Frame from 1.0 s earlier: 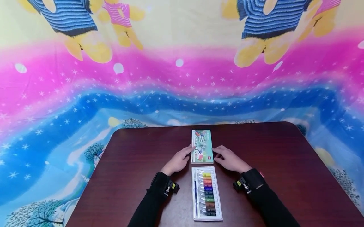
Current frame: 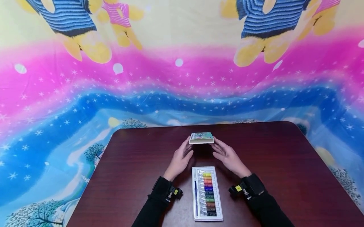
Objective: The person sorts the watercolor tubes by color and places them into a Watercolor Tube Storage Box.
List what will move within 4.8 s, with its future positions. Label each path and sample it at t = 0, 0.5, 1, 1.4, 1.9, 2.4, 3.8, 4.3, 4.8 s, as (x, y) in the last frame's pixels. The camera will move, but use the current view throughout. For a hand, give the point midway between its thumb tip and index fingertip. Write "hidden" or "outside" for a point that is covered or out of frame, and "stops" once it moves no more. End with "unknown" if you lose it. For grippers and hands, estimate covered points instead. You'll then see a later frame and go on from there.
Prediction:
green illustrated watercolor box sleeve: (201, 137) (202, 140) (200, 147) (202, 149) stops
left hand: (192, 143) (191, 146) (191, 157) (195, 166) (195, 170) (194, 170) (196, 193) stops
right hand: (213, 145) (215, 145) (211, 155) (212, 167) (214, 183) (214, 184) (214, 190) stops

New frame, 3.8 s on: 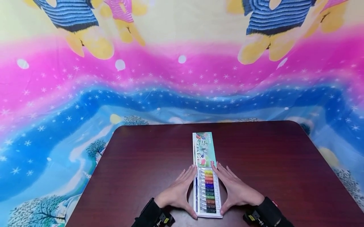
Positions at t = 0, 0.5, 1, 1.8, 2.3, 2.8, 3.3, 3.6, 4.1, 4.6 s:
white tray of watercolor tubes: (208, 191) (207, 188) (207, 188) (206, 178) (205, 174) (204, 173) (204, 173) (204, 173) hidden hidden
left hand: (197, 192) (196, 189) (195, 189) (194, 183) (195, 177) (197, 174) (198, 173) (198, 170) stops
right hand: (216, 188) (215, 186) (215, 187) (216, 182) (215, 177) (214, 175) (213, 174) stops

